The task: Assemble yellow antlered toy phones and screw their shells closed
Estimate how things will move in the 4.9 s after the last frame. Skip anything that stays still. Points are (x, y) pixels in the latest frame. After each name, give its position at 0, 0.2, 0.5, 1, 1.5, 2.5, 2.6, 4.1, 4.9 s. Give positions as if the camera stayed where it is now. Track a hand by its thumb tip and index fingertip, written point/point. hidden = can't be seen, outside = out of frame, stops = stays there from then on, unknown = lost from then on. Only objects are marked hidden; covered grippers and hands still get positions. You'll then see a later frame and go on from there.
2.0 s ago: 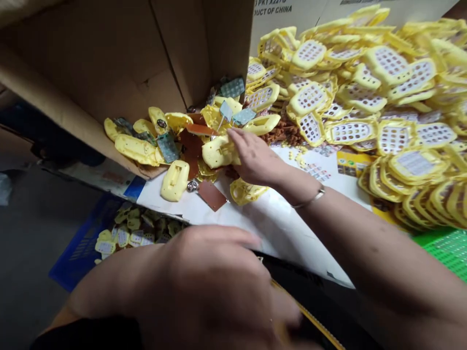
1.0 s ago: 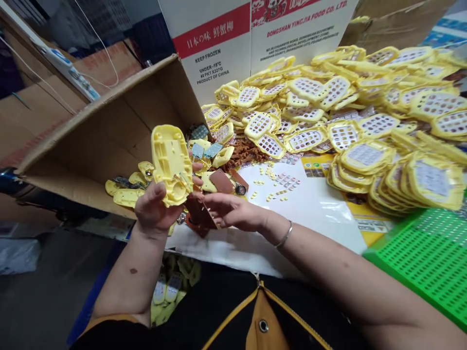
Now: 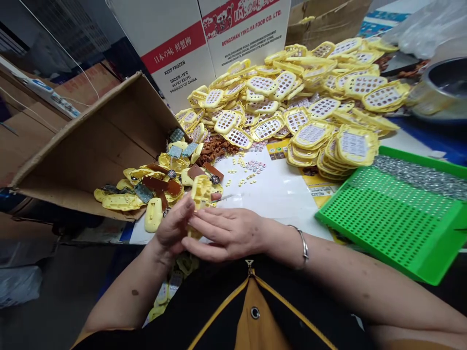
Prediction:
yellow toy phone back shell: (201, 199) (205, 207) (178, 205) (170, 206) (197, 218) (218, 220) (218, 220) (221, 233) (227, 230)
brown and green circuit board with speaker: (193, 216) (199, 221) (211, 229) (206, 229) (218, 230) (230, 229) (230, 230) (230, 189) (239, 200)
left hand: (196, 200)/(216, 192) (205, 207)/(218, 193) (159, 219)/(196, 184) (141, 213)/(177, 173) (183, 223)/(208, 206) (212, 217)/(225, 211) (212, 217)/(228, 209) (225, 213)/(230, 210) (232, 215)/(232, 208)
right hand: (203, 245)/(189, 248) (218, 251)/(206, 267) (229, 180)/(221, 181) (216, 226)/(210, 215) (236, 226)/(222, 225) (227, 205)/(224, 194) (225, 206)/(224, 193) (227, 189)/(234, 195) (240, 200)/(244, 178)

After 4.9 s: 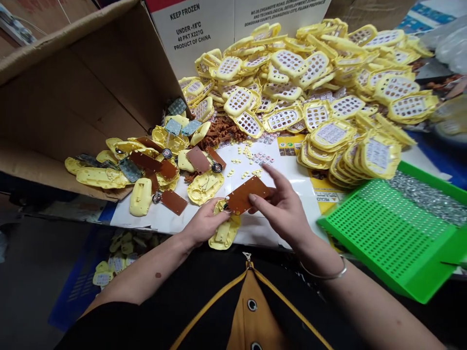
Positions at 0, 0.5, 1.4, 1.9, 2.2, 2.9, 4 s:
brown and green circuit board with speaker: (247, 195) (257, 205) (255, 213) (246, 193) (242, 193) (240, 202) (227, 218)
right hand: (249, 196)/(255, 171) (255, 204)/(260, 202) (259, 227)/(252, 206) (247, 193)/(238, 191) (245, 197)/(234, 192) (249, 209)/(238, 200) (238, 231)/(227, 219)

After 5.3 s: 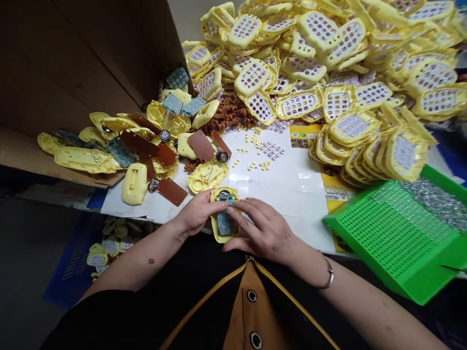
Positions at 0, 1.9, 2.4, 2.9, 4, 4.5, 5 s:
yellow toy phone back shell: (225, 215) (265, 200) (394, 220) (385, 211) stops
brown and green circuit board with speaker: (226, 219) (264, 202) (395, 221) (385, 212) (385, 212) (388, 214) (389, 215)
left hand: (234, 202)/(235, 198) (284, 208)/(270, 188) (438, 235)/(408, 209) (430, 222)/(394, 203) (426, 223)/(396, 202) (423, 224)/(405, 203) (430, 225)/(406, 204)
right hand: (223, 253)/(228, 209) (422, 244)/(466, 197) outside outside unknown

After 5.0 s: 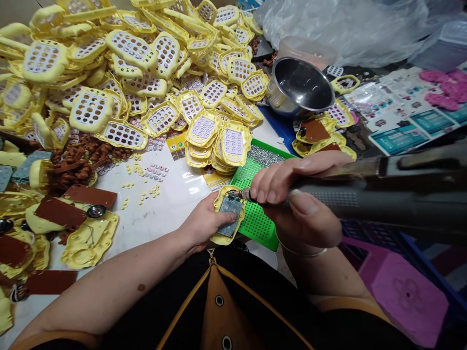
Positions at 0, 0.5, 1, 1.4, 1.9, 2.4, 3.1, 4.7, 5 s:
yellow toy phone back shell: (228, 215) (228, 215) (228, 216) (228, 216) (223, 208) (222, 207) (216, 200) (120, 244) (97, 250)
brown and green circuit board with speaker: (228, 217) (228, 217) (229, 217) (229, 217) (223, 210) (222, 208) (216, 201) (122, 244) (98, 251)
grey electric screwdriver: hidden hidden hidden hidden (348, 154) (332, 154) (358, 259) (181, 325) (181, 325)
left hand: (245, 217)/(238, 200) (242, 219)/(239, 198) (244, 219)/(238, 200) (245, 218)/(238, 201) (240, 208)/(230, 193) (238, 206)/(228, 192) (229, 199)/(220, 186) (128, 241)/(125, 225) (103, 246)/(104, 229)
right hand: (294, 199)/(300, 175) (296, 192)/(307, 171) (274, 196)/(285, 176) (285, 211)/(295, 186) (267, 166)/(274, 151) (262, 166)/(267, 152) (296, 253)/(303, 231) (118, 232)/(106, 222) (95, 164)/(102, 165)

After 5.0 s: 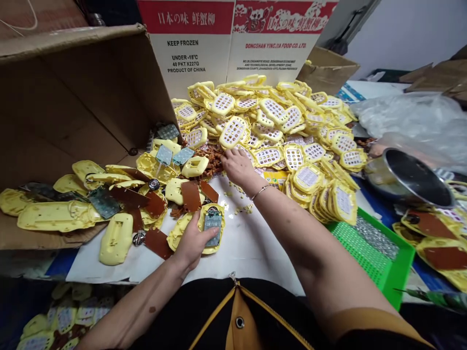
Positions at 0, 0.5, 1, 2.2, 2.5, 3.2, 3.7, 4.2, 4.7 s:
yellow toy phone back shell: (211, 228) (214, 236) (221, 246) (236, 256) (238, 252) (242, 254) (241, 259) stops
brown and green circuit board with speaker: (212, 229) (214, 238) (222, 248) (235, 261) (237, 254) (241, 256) (240, 261) stops
brown plastic antler: hidden hidden hidden (257, 235) (263, 226) (252, 220) (246, 229) (247, 230) (244, 221)
brown plastic antler: hidden hidden hidden hidden hidden hidden hidden (262, 243) (257, 233)
yellow front shell with empty button holes: (247, 155) (257, 164) (265, 176) stops
left hand: (224, 228)/(215, 214) (226, 234)/(216, 218) (234, 246)/(223, 228) (245, 263)/(236, 240) (252, 258)/(239, 237) (256, 261)/(245, 240) (253, 267)/(247, 248) (251, 269)/(249, 252) (253, 272)/(249, 253)
right hand: (226, 164)/(222, 166) (228, 178)/(227, 166) (223, 176)/(231, 170) (261, 241)/(254, 231) (275, 233)/(269, 226) (264, 233)/(263, 225) (262, 243)/(262, 236) (262, 237)/(257, 226) (248, 236)/(251, 234)

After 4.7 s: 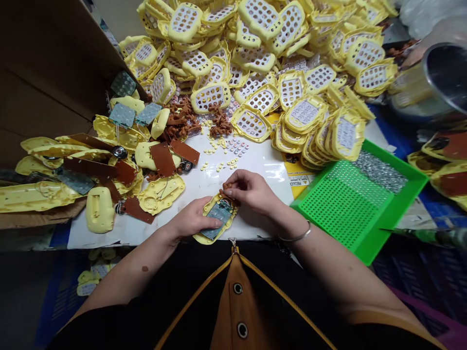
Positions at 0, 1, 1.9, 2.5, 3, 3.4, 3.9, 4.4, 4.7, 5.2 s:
yellow toy phone back shell: (215, 219) (205, 196) (199, 222) (200, 192) (215, 184) (215, 211) (212, 207) (214, 213) (217, 208) (221, 203)
brown and green circuit board with speaker: (216, 220) (204, 198) (196, 224) (203, 190) hidden hidden hidden hidden hidden hidden
brown plastic antler: (214, 179) (201, 158) (197, 178) (201, 155) (225, 158) (196, 175) (186, 189) (193, 197) (187, 191) (207, 180)
brown plastic antler: (231, 189) (224, 163) (221, 188) (211, 156) (224, 166) (208, 171) (203, 187) (209, 198) (199, 190) (232, 179)
yellow front shell with keypad insert: (306, 112) (250, 150) (249, 197) (219, 192) (224, 187) (224, 209) (219, 204) (222, 210) (225, 205) (225, 198)
left hand: (225, 226)/(225, 209) (213, 200)/(214, 184) (199, 227)/(214, 204) (200, 172)/(203, 161) (220, 183)/(217, 162) (215, 192)/(219, 180) (215, 210)/(210, 191) (219, 219)/(219, 198) (216, 212)/(213, 197) (222, 204)/(218, 188)
right hand: (221, 194)/(225, 191) (251, 185)/(241, 183) (259, 209)/(232, 183) (212, 203)/(213, 171) (207, 211)/(214, 169) (216, 223)/(203, 208) (214, 222)/(212, 214) (219, 220)/(217, 214) (223, 225)/(217, 206) (236, 207)/(237, 185)

